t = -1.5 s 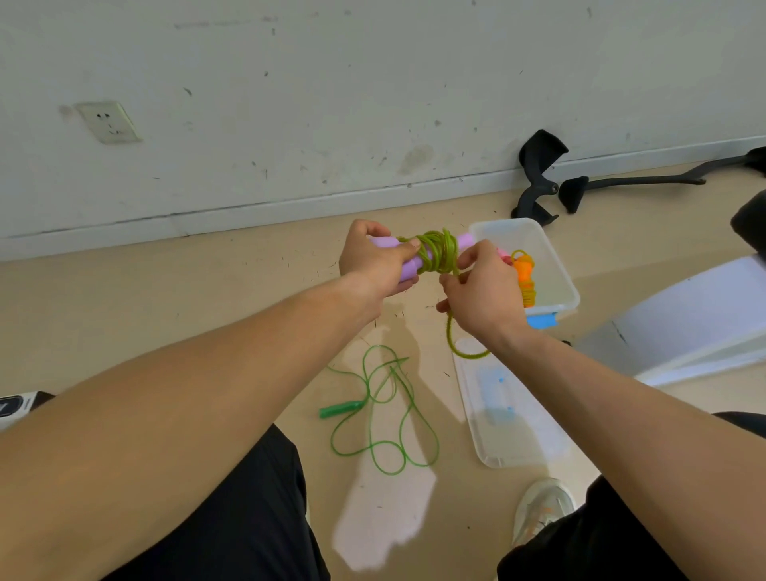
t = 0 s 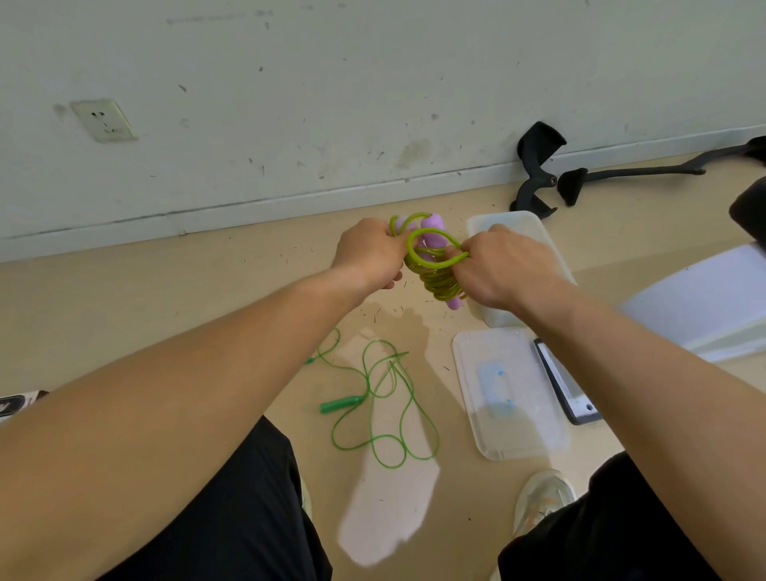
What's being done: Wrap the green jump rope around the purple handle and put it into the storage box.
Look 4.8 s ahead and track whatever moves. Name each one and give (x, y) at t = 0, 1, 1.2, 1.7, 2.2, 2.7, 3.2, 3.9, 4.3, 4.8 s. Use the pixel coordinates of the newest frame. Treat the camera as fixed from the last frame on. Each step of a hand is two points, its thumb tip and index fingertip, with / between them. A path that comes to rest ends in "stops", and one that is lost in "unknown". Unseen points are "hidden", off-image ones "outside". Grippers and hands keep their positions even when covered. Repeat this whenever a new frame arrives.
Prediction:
olive-green jump rope with purple handles: (434, 264) (456, 276) (462, 278) (470, 272) (461, 280) (457, 280) (454, 281) (451, 269) (456, 279) (464, 293)
left hand: (417, 226)/(405, 252) (438, 240)/(424, 255) (442, 242)/(434, 253) (452, 236)/(440, 245) (442, 247)/(428, 254) (444, 251)/(433, 256) (424, 241)/(431, 248) (430, 224)/(436, 236) (433, 237)/(433, 251) (438, 246)/(440, 260)
right hand: (467, 272)/(468, 281) (417, 225)/(442, 220) (444, 204)/(453, 223) (473, 187)/(477, 227) (456, 223)/(466, 237) (458, 235)/(458, 247) (452, 223)/(457, 255) (460, 206)/(460, 217) (455, 221)/(448, 238) (451, 220)/(445, 221)

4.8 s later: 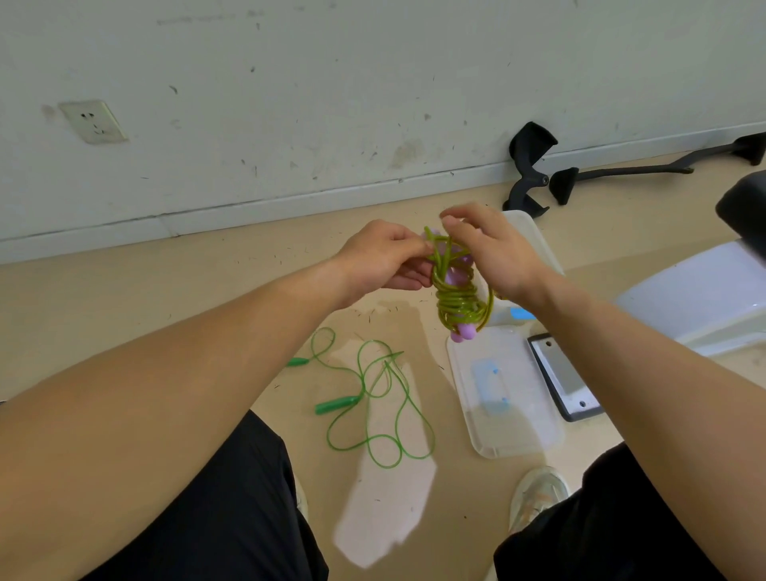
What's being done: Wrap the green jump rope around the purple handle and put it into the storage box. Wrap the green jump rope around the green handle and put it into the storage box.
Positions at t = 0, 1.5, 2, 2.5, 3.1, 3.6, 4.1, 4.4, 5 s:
olive-green jump rope with purple handles: (457, 291) (453, 343) (465, 352) (473, 318) (508, 247) (488, 249) (484, 253) (487, 262) (487, 262)
left hand: (430, 245)/(433, 259) (411, 251)/(418, 254) (438, 273)/(442, 277) (441, 256)/(445, 256) (479, 216)/(477, 200) (474, 252)/(487, 242) (474, 259)/(481, 249) (441, 284)/(439, 276) (344, 398)/(348, 385)
right hand: (444, 219)/(438, 220) (415, 292)/(438, 304) (431, 320)/(446, 325) (458, 329)/(475, 272) (503, 255)/(516, 248) (492, 250)/(503, 249) (490, 267)/(494, 266) (479, 280)/(482, 272) (395, 393)/(386, 396)

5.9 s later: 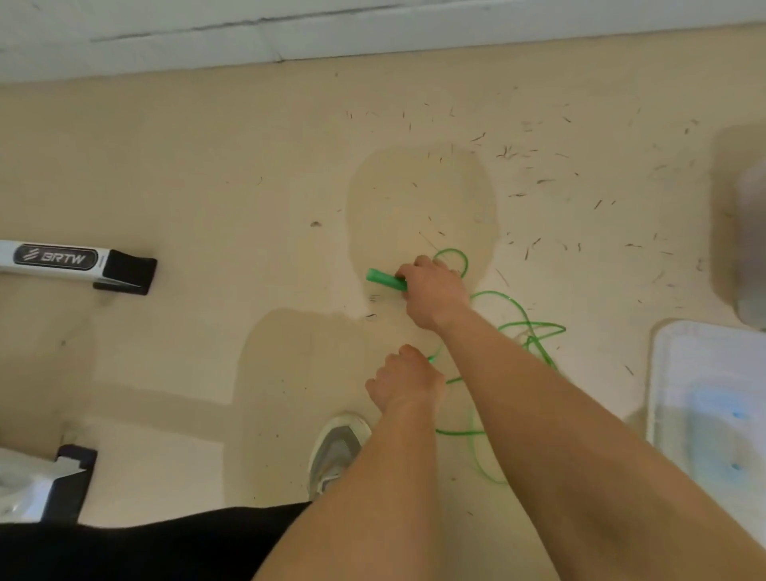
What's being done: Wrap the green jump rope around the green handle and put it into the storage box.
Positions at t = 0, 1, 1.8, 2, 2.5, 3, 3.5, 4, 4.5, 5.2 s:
green jump rope with green handles: (455, 341) outside (708, 270) (719, 302) outside outside outside outside outside outside

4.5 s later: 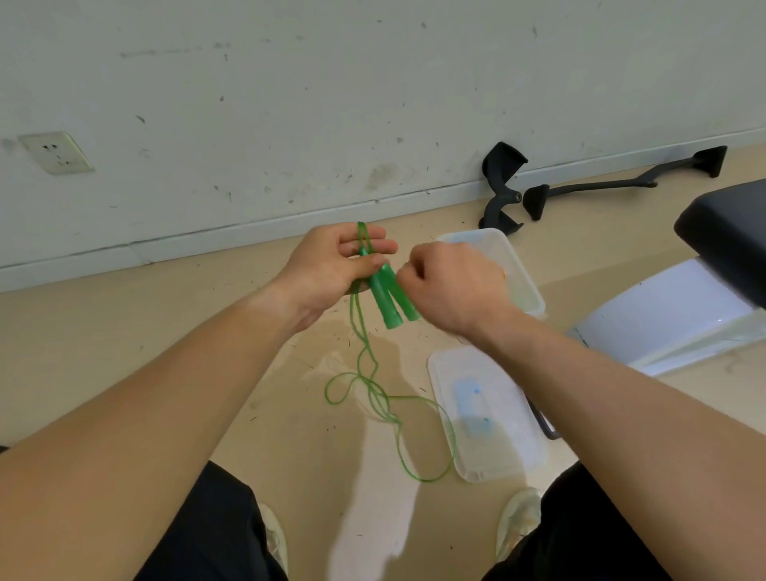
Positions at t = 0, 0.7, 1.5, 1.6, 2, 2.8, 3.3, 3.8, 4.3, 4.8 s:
green jump rope with green handles: (385, 300) (400, 316) (379, 315) (378, 314) (381, 310) (384, 322) (390, 323) (382, 321) stops
left hand: (379, 261)/(385, 238) (395, 270)/(414, 245) (376, 275)/(385, 253) (375, 275)/(385, 253) (377, 274)/(392, 252) (387, 295)/(402, 271) (395, 293)/(398, 275) (393, 286)/(395, 268) (399, 281)/(389, 247) (391, 283)/(388, 250)
right hand: (410, 263)/(423, 285) (380, 320)/(356, 311) (387, 280)/(396, 300) (390, 281)/(395, 297) (409, 277)/(399, 292) (400, 257)/(408, 267) (409, 253)/(411, 264) (407, 256)/(408, 272) (418, 260)/(401, 266) (398, 277)/(402, 291)

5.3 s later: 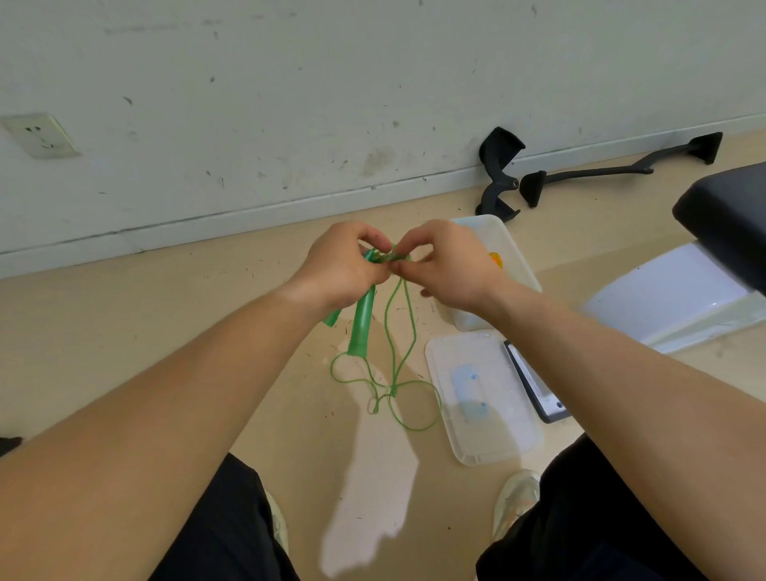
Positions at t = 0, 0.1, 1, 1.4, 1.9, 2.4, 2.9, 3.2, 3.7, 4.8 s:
green jump rope with green handles: (369, 314) (364, 317) (342, 293) (319, 288) (293, 293) (336, 292) (366, 309) (334, 297) (349, 310) (343, 304)
left hand: (394, 269)/(391, 246) (388, 273)/(387, 250) (339, 268)/(354, 250) (304, 269)/(321, 255) (273, 269)/(294, 260) (326, 267)/(343, 254) (363, 280)/(381, 266) (309, 262)/(327, 250) (361, 285)/(377, 269) (316, 270)/(335, 261)
right hand: (392, 263)/(393, 260) (389, 264)/(386, 259) (401, 284)/(406, 282) (382, 296)/(405, 305) (373, 317)/(372, 314) (405, 362)/(391, 342) (370, 287)/(384, 310) (402, 308)/(406, 326) (385, 304)/(386, 274) (444, 310)/(446, 319)

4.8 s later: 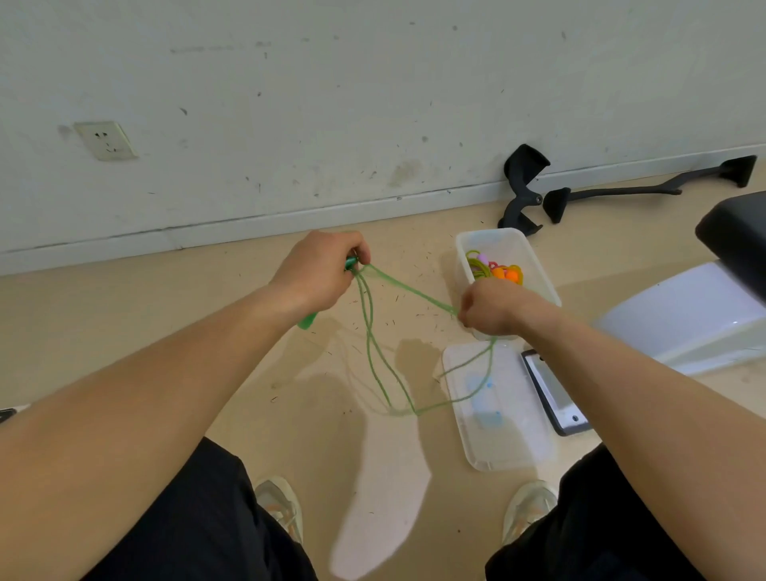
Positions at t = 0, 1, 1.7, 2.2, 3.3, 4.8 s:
green jump rope with green handles: (371, 302) (360, 291) (377, 291) (386, 284) (391, 279) (383, 302)
left hand: (350, 269)/(367, 261) (361, 270)/(373, 250) (395, 260)/(387, 222) (394, 249)/(382, 217) (378, 246)/(381, 240) (390, 261)/(380, 268)
right hand: (465, 313)/(466, 322) (458, 324)/(473, 335) (413, 264)/(395, 277) (387, 287)/(391, 297) (393, 268)/(396, 281) (386, 290)/(405, 307)

